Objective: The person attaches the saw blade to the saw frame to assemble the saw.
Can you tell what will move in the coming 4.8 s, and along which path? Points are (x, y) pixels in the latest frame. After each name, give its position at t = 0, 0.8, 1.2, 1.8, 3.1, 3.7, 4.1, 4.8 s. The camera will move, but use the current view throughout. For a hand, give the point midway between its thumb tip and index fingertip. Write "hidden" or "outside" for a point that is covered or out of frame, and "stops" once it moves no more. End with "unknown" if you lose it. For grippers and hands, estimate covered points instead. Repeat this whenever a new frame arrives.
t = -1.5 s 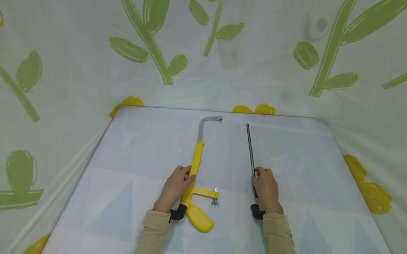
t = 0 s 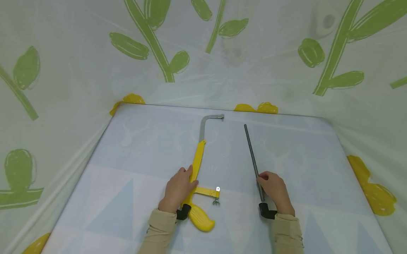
thin metal saw blade: (254, 162) (241, 158) (233, 156) (228, 153) (223, 150) stops
right hand: (258, 179) (242, 175) (235, 173) (229, 170) (222, 167) (218, 166) stops

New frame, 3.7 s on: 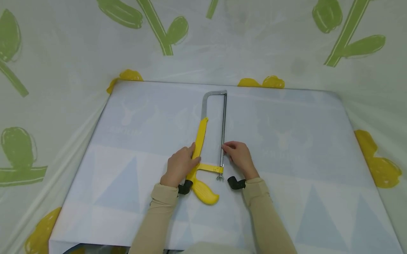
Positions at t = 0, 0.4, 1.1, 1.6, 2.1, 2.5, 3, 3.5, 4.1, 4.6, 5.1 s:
right hand: (221, 146) (222, 147) (222, 146) (222, 146) (225, 146) (227, 150) (228, 160) (225, 178) (223, 183) (224, 183) (220, 184)

